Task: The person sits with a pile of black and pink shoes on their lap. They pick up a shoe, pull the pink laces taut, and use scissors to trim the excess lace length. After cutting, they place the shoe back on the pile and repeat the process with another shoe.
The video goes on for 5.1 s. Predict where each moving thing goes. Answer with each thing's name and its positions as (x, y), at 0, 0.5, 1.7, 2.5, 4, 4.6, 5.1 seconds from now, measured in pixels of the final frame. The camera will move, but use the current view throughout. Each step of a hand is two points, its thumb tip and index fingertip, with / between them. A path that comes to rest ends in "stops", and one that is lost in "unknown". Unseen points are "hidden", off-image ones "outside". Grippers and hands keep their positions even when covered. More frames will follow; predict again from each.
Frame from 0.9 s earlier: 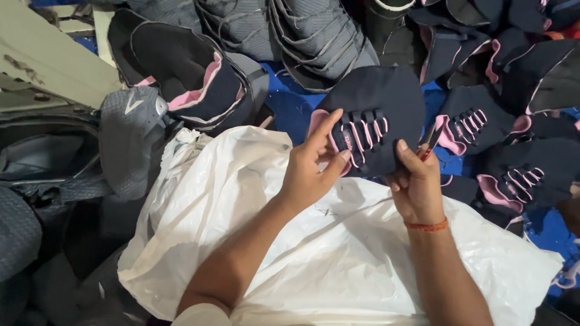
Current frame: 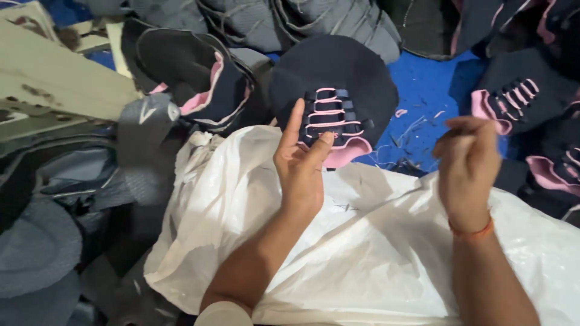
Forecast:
black shoe upper with pink laces: (333, 98) (349, 94) (350, 96) (344, 93) (367, 118) (384, 112) (392, 109)
small red-handled scissors: (395, 151) (371, 159) (377, 152) (459, 134) (421, 148) (450, 139) (467, 139)
left hand: (334, 139)/(311, 101) (347, 150)/(321, 112) (348, 149)/(323, 109) (328, 136)/(313, 102) (360, 164)/(361, 162) (342, 146)/(344, 144) (334, 133)/(335, 127)
right hand: (460, 132)/(452, 129) (365, 173)/(383, 156) (369, 163)/(383, 152) (433, 142)/(447, 141) (384, 156)/(390, 153) (408, 143)/(408, 137) (428, 142)/(428, 140)

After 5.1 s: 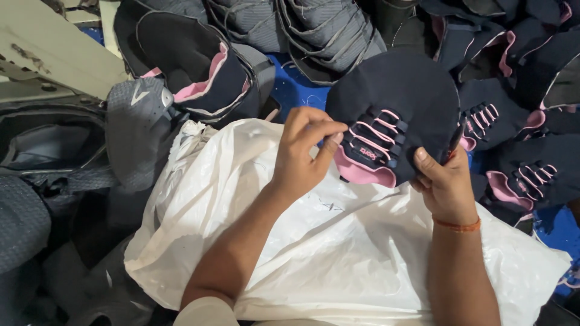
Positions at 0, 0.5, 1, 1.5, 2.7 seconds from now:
black shoe upper with pink laces: (392, 116) (390, 118) (386, 120) (383, 125) (362, 154)
small red-handled scissors: (453, 149) (450, 147) (447, 150) (444, 155) (426, 163)
left hand: (339, 133)/(340, 127) (351, 148)/(355, 138) (348, 142)/(345, 134) (356, 157)/(352, 151) (343, 158)/(342, 156)
right hand: (419, 149)/(418, 148) (414, 151)/(416, 152) (408, 156)/(409, 146) (406, 161)/(406, 153) (393, 170)/(401, 164)

